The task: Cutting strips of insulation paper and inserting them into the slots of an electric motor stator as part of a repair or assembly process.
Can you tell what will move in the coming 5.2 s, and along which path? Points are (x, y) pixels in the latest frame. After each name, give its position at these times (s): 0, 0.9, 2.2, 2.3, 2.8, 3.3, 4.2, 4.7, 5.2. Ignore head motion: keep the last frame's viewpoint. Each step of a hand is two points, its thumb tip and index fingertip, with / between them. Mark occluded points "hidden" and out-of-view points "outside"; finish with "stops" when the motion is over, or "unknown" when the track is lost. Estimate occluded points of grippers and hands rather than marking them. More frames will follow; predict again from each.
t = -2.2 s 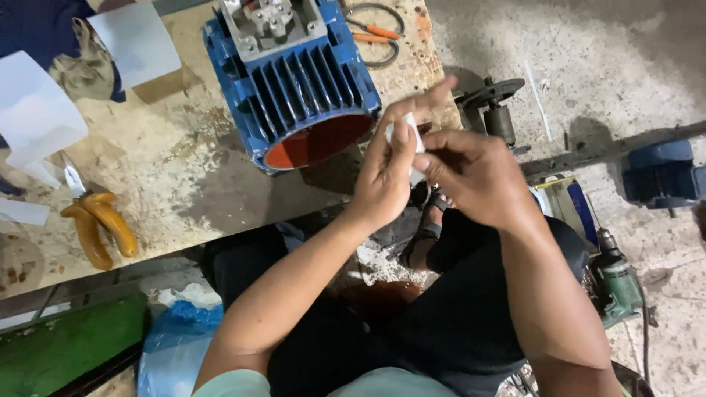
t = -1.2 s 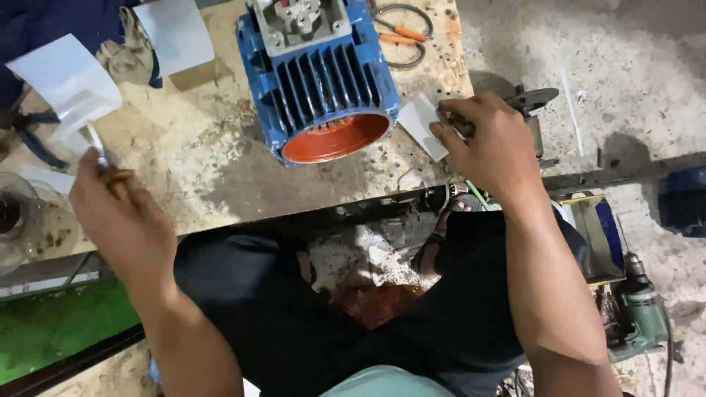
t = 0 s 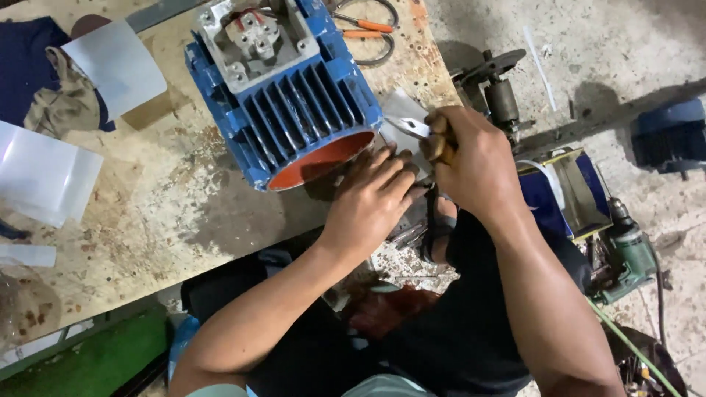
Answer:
yellow-handled long-nose pliers: (435, 141) (441, 141) (428, 140) (428, 140) (428, 137) (510, 134) (487, 174) (488, 193) (470, 196)
white insulation paper strip: hidden hidden hidden hidden hidden (436, 176) (403, 190) (398, 191) (394, 190)
left hand: (416, 194)/(417, 171) (404, 158)/(414, 148) (403, 163)/(400, 170) (407, 174)/(401, 179) (415, 169)/(413, 180) (436, 217)/(428, 222) (419, 187)/(419, 172) (420, 179)/(423, 163) (409, 173)/(411, 166)
right hand: (434, 146)/(431, 122) (439, 136)/(438, 121) (420, 163)/(428, 122) (424, 163)/(425, 119) (430, 160)/(430, 125) (467, 133)/(448, 142) (434, 175)/(422, 174) (432, 170)/(455, 197) (420, 179)/(447, 203)

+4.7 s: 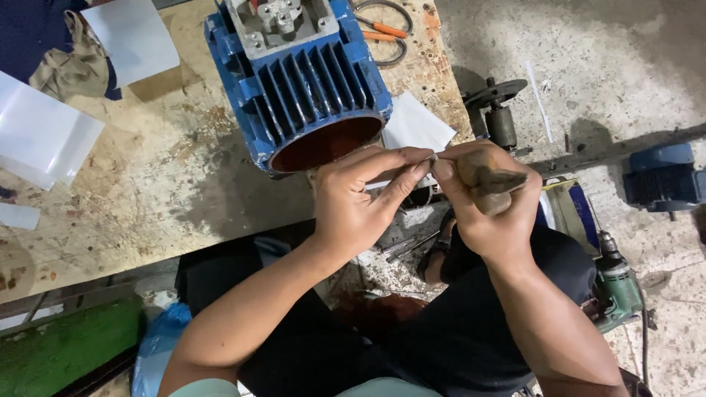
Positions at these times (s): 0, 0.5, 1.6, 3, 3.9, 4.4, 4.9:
yellow-handled long-nose pliers: (490, 182) (472, 182) (468, 188) (438, 187) (490, 164) (489, 170) (487, 190)
white insulation paper strip: (402, 176) (398, 175) (392, 180) (387, 178) (413, 177) (408, 187) (405, 190)
left hand: (425, 163)/(429, 147) (414, 157)/(417, 151) (410, 163)/(414, 164) (406, 170)/(409, 154) (419, 187)/(419, 145) (419, 182)/(428, 169) (420, 183)/(427, 170)
right hand: (436, 161)/(457, 190) (424, 168)/(448, 194) (421, 167)/(433, 192) (417, 195)/(423, 166) (436, 173)/(452, 181) (434, 176)/(430, 183) (426, 188)/(436, 185)

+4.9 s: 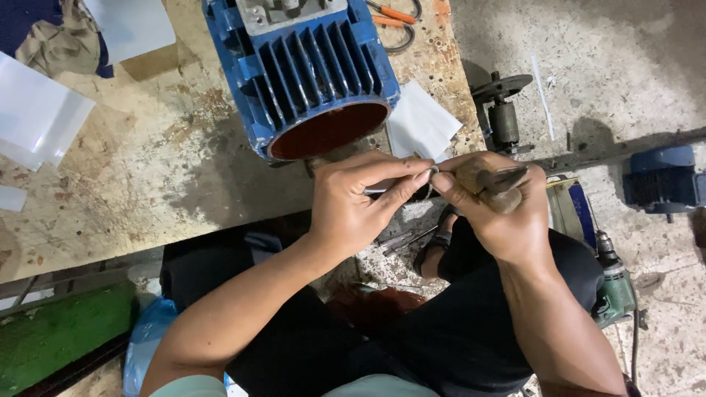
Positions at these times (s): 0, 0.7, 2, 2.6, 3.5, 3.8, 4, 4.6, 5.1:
yellow-handled long-nose pliers: (493, 184) (488, 181) (480, 194) (479, 177) (444, 184) (441, 186) (444, 186) (439, 177) (456, 118)
white insulation paper strip: (408, 182) (409, 184) (401, 187) (396, 175) (390, 164) (387, 169) (387, 170) (381, 168) (377, 143)
left hand: (425, 175)/(433, 162) (434, 180)/(437, 166) (430, 175)/(434, 169) (415, 165)/(421, 166) (409, 155)/(413, 142) (410, 158)/(412, 145) (411, 162)/(412, 145) (407, 160)/(406, 144) (380, 143)/(390, 115)
right hand: (430, 180)/(439, 178) (438, 174)/(447, 183) (435, 181)/(440, 179) (423, 181)/(431, 174) (423, 198)/(419, 182) (418, 201)/(413, 184) (414, 195)/(422, 176) (416, 176)/(423, 156) (451, 142)/(473, 86)

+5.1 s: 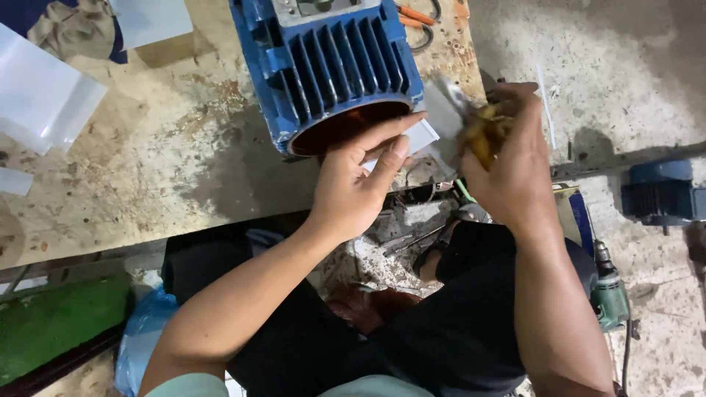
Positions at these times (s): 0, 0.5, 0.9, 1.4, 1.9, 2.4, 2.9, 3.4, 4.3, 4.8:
yellow-handled long-nose pliers: (479, 124) (454, 111) stops
white insulation paper strip: (404, 144) (416, 163) (437, 164) (439, 175) (447, 183) (436, 136) (438, 153) (445, 162) (446, 168) (428, 163)
left hand: (408, 144)/(417, 117) (399, 157)/(417, 155) (430, 169)/(436, 144) (438, 171)/(434, 149) (436, 176)/(446, 162) (416, 139)/(405, 117) (431, 156)/(441, 132) (436, 162)/(447, 143) (435, 154)/(431, 134) (429, 163)/(430, 140)
right hand: (471, 147)/(499, 93) (430, 162)/(433, 150) (450, 160)/(464, 145) (446, 156)/(450, 146) (465, 159)/(454, 156) (448, 152)/(466, 122) (444, 149)/(457, 139) (446, 144)/(449, 132) (437, 149)/(444, 137) (415, 177)/(433, 148)

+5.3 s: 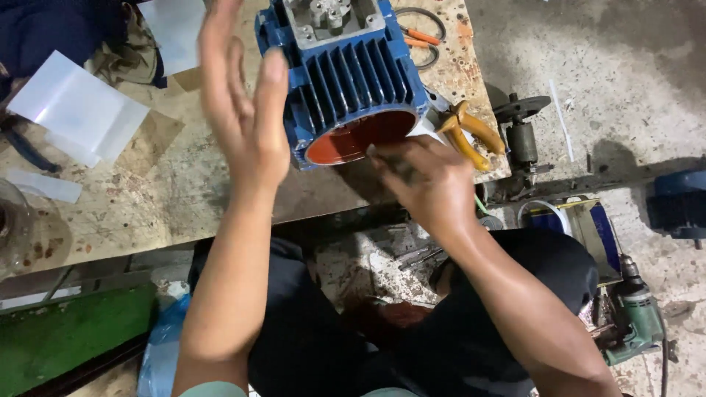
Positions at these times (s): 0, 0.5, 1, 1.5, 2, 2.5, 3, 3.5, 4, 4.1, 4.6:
blue finned motor stator housing: (342, 75) (336, 84) (334, 91) (340, 84) (339, 84) (344, 85) (350, 84) (357, 86) (352, 85) stops
left hand: (277, 65)/(230, 2) (280, 69)/(253, 24) (362, 145)/(358, 84) (411, 228)/(403, 134) (410, 231)/(400, 128) (405, 236)/(399, 126) (400, 242)/(395, 123) (401, 239)/(392, 117) (367, 146)/(379, 110) (350, 134)/(381, 113) (336, 134)/(376, 114)
right hand: (375, 164)/(381, 152) (370, 150)/(371, 135) (379, 146)/(379, 153) (380, 159)/(384, 164) (366, 167)/(379, 160) (362, 158)/(379, 137) (355, 154)/(371, 129) (371, 144)/(374, 118) (358, 139)/(371, 124) stops

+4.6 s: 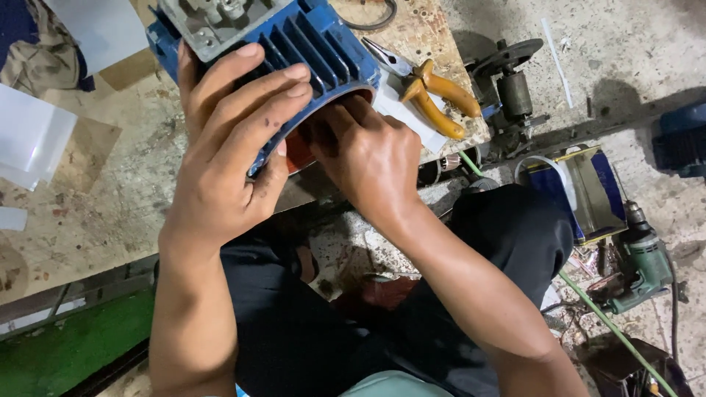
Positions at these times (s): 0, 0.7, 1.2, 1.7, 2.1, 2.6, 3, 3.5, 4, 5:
yellow-handled long-nose pliers: (426, 86) (426, 86) (427, 86) (460, 71) (497, 63) (457, 103) (441, 92) (482, 99) (520, 149) (502, 151)
white insulation paper strip: hidden hidden hidden hidden (413, 132) (423, 129) (412, 113) (420, 118) (424, 149) (397, 163)
left hand: (269, 124)/(305, 95) (270, 120)/(306, 93) (381, 151)/(377, 149) (428, 168)/(429, 151) (418, 161)/(446, 143) (431, 155)/(417, 107) (395, 157)/(413, 111) (390, 143)/(409, 121) (416, 153)/(419, 135) (417, 153)/(419, 136)
right hand: (315, 126)/(322, 109) (325, 126)/(320, 109) (417, 123)/(444, 61) (457, 93)/(468, 57) (510, 72)/(511, 38) (435, 122)/(467, 92) (441, 100)/(451, 81) (449, 105)/(472, 98) (460, 156)/(469, 134) (427, 142)/(428, 135)

